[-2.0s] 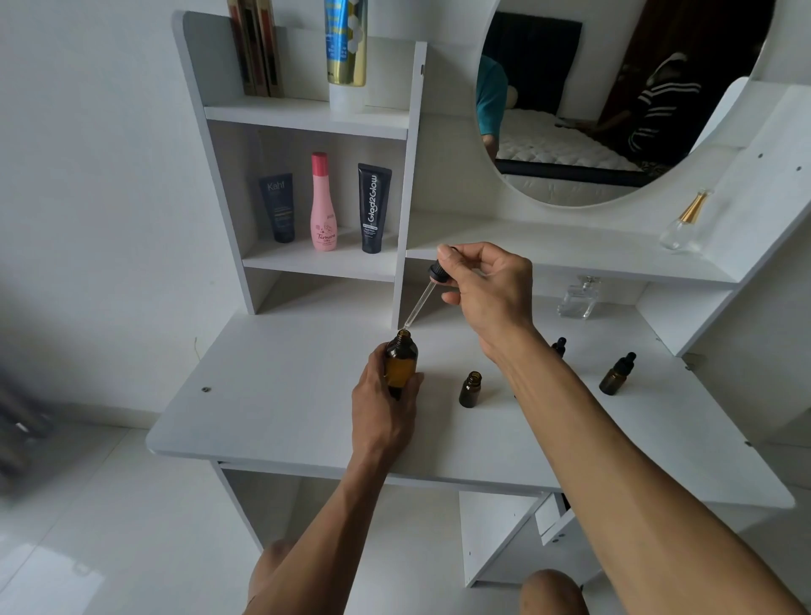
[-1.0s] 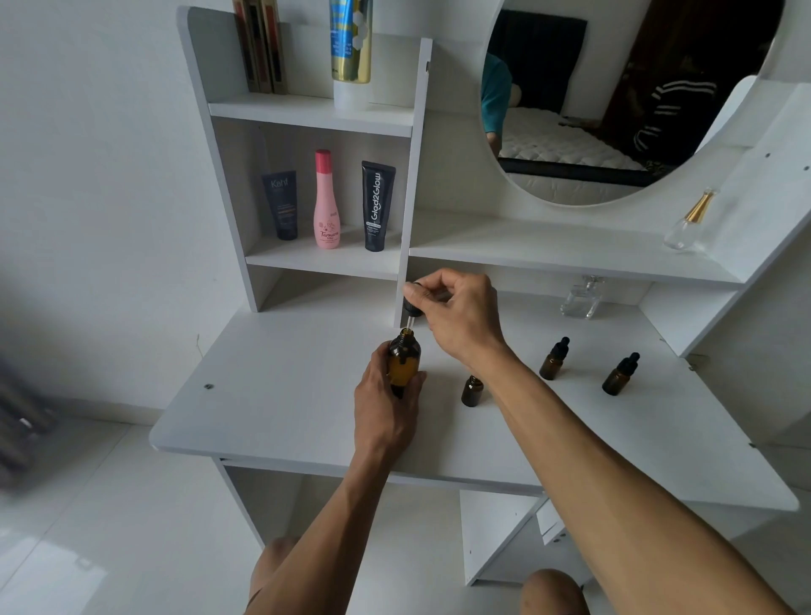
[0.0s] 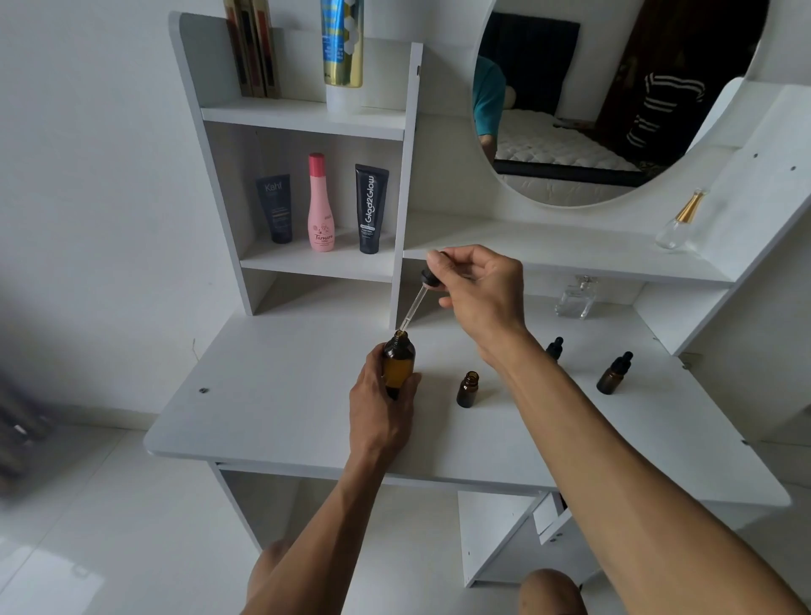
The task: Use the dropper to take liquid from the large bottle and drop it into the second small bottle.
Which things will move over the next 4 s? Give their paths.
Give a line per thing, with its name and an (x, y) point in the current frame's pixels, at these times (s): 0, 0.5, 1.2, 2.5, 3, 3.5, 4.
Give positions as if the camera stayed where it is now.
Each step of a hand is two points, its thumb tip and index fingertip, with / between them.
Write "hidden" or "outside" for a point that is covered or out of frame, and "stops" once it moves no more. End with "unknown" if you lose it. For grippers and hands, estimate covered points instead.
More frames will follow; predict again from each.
large glass dropper with black cap: (427, 283) (501, 275) (534, 337) (523, 335) stops
right hand: (429, 254)/(436, 258) (517, 247)/(518, 254) (547, 316)/(546, 323) (535, 311)/(538, 320) stops

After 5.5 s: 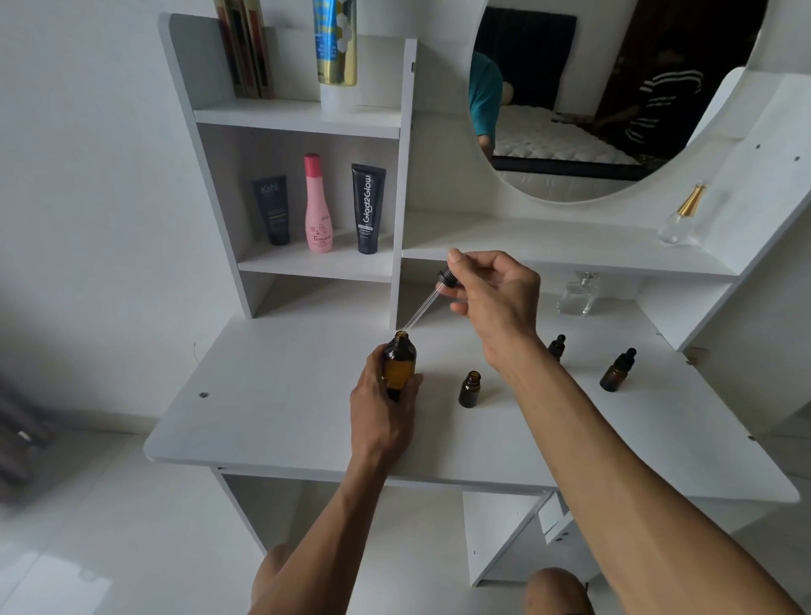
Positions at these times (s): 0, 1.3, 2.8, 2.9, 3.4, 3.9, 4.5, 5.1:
large glass dropper with black cap: (444, 281) (404, 316) (467, 269) (489, 275) (537, 330) (530, 335) (527, 334) (522, 332)
right hand: (451, 254)/(455, 263) (395, 293)/(404, 304) (479, 238)/(483, 248) (501, 248)/(505, 258) (550, 307)/(552, 316) (541, 310)/(546, 319) (538, 310)/(542, 320) (533, 306)/(536, 318)

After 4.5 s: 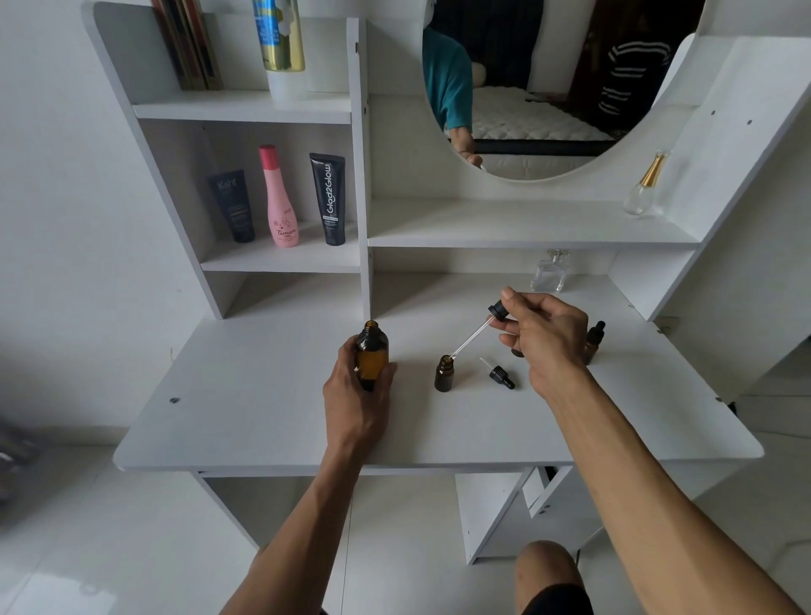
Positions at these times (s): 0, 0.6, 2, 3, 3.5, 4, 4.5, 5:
large glass dropper with black cap: (494, 314) (490, 312) (487, 312) (486, 312) (485, 311) (481, 281) (413, 269) (375, 290)
right hand: (504, 290)/(509, 299) (499, 286)/(502, 298) (494, 286)/(500, 298) (494, 285)/(499, 298) (494, 285)/(498, 298) (489, 254)/(495, 264) (417, 238)/(424, 248) (366, 269)/(379, 273)

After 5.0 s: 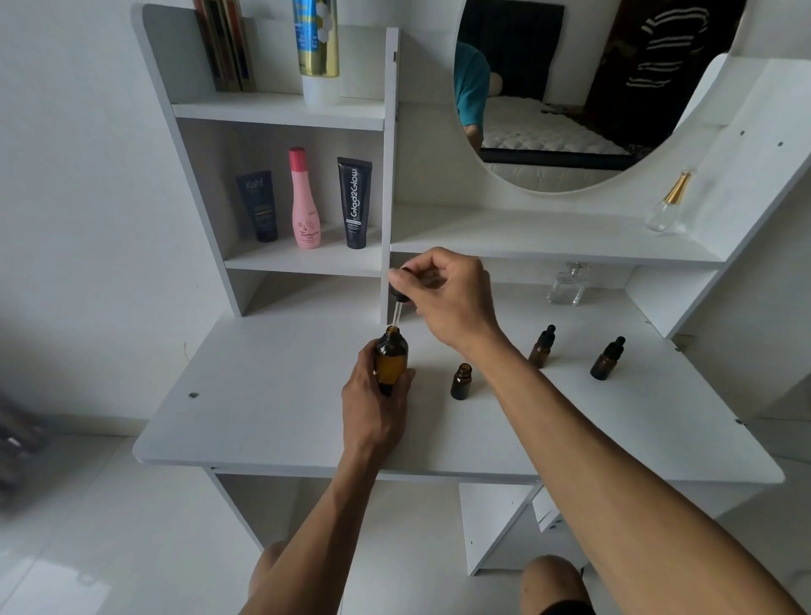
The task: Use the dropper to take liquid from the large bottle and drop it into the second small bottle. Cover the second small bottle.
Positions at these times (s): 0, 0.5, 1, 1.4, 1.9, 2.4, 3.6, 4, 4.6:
large glass dropper with black cap: (399, 295) (393, 327) stops
small black dropper cap: (519, 387) (519, 387) (519, 387) (519, 387) (519, 380) (513, 363) (468, 360) stops
left hand: (409, 369)/(385, 341) (409, 368)/(382, 340) (408, 367)/(383, 341) (412, 368)/(381, 338) (450, 386)/(414, 352) (476, 389)/(450, 353) (470, 383)/(459, 376) stops
right hand: (393, 274)/(405, 279) (383, 318)/(393, 317) (375, 322)/(389, 311) (478, 308)/(478, 306) (510, 385)/(511, 364) (497, 368)/(504, 354) (462, 374)/(452, 353) (461, 376)/(455, 356) (454, 371)/(474, 364)

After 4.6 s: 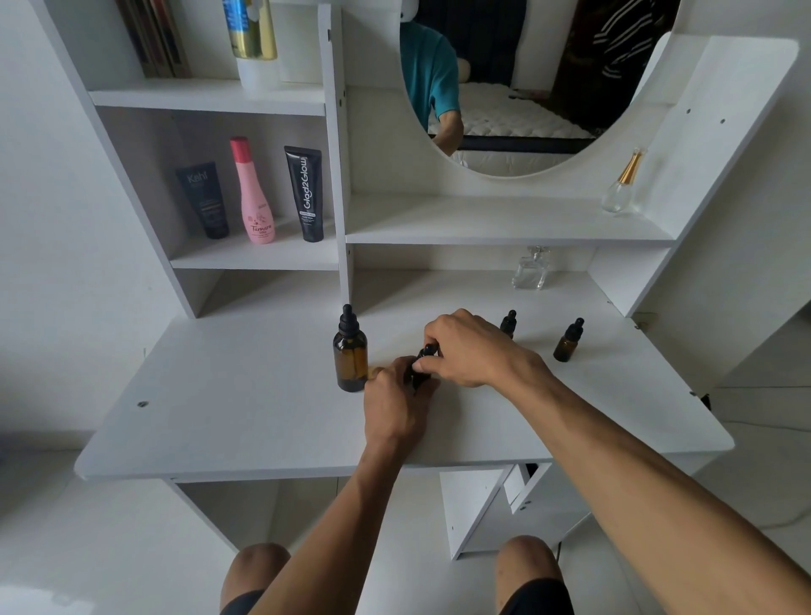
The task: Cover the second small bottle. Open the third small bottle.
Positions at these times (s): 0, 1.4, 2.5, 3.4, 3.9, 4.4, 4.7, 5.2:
small amber glass bottle: (416, 375) (416, 376) (517, 350) (529, 349) stops
small black dropper cap: (428, 353) (426, 354) (528, 331) (536, 331) stops
small amber glass bottle: (506, 335) (506, 335) (506, 335) (506, 335) (502, 340) (449, 353) (432, 371) (425, 377)
small black dropper cap: (509, 321) (509, 321) (509, 321) (509, 321) (486, 327) (460, 334) (439, 351) (434, 355)
left hand: (433, 372)/(423, 371) (429, 373)/(421, 370) (442, 378)/(418, 349) (444, 378)/(420, 352) (443, 378)/(420, 352) (445, 380)/(419, 353) (442, 377)/(434, 350) (441, 374)/(429, 365)
right hand: (415, 363)/(436, 353) (411, 362)/(427, 358) (514, 336)/(524, 343) (523, 331)/(547, 315) (523, 331)/(513, 325) (451, 336)/(453, 320) (432, 355)/(430, 336) (419, 355)/(431, 342)

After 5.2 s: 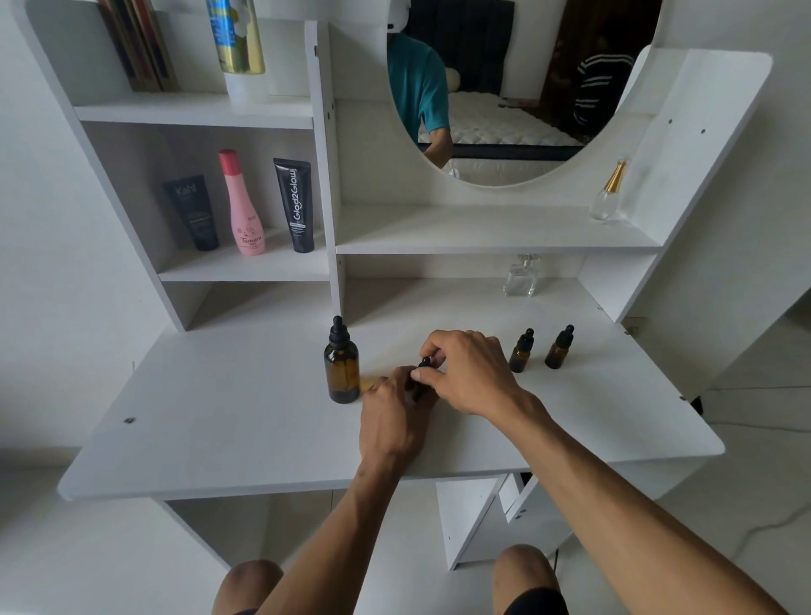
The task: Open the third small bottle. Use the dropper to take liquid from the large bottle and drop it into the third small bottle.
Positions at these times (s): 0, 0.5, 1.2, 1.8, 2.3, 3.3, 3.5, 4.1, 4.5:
small black dropper cap: (426, 365) (427, 365) (425, 367) (424, 367) (428, 357) (466, 382) (466, 382) (467, 382) hidden
left hand: (433, 384)/(421, 375) (431, 383)/(419, 380) (428, 385)/(417, 385) (430, 385)/(420, 376) (435, 384)/(420, 380) (439, 386)/(419, 370) (442, 389)/(411, 365) (367, 380)/(325, 369) (364, 375)/(333, 350)
right hand: (411, 366)/(422, 352) (417, 368)/(424, 363) (415, 372)/(418, 352) (414, 374)/(415, 347) (420, 364)/(416, 349) (461, 388)/(464, 371) (456, 390)/(466, 368) (452, 393)/(463, 365) (414, 354)/(422, 332)

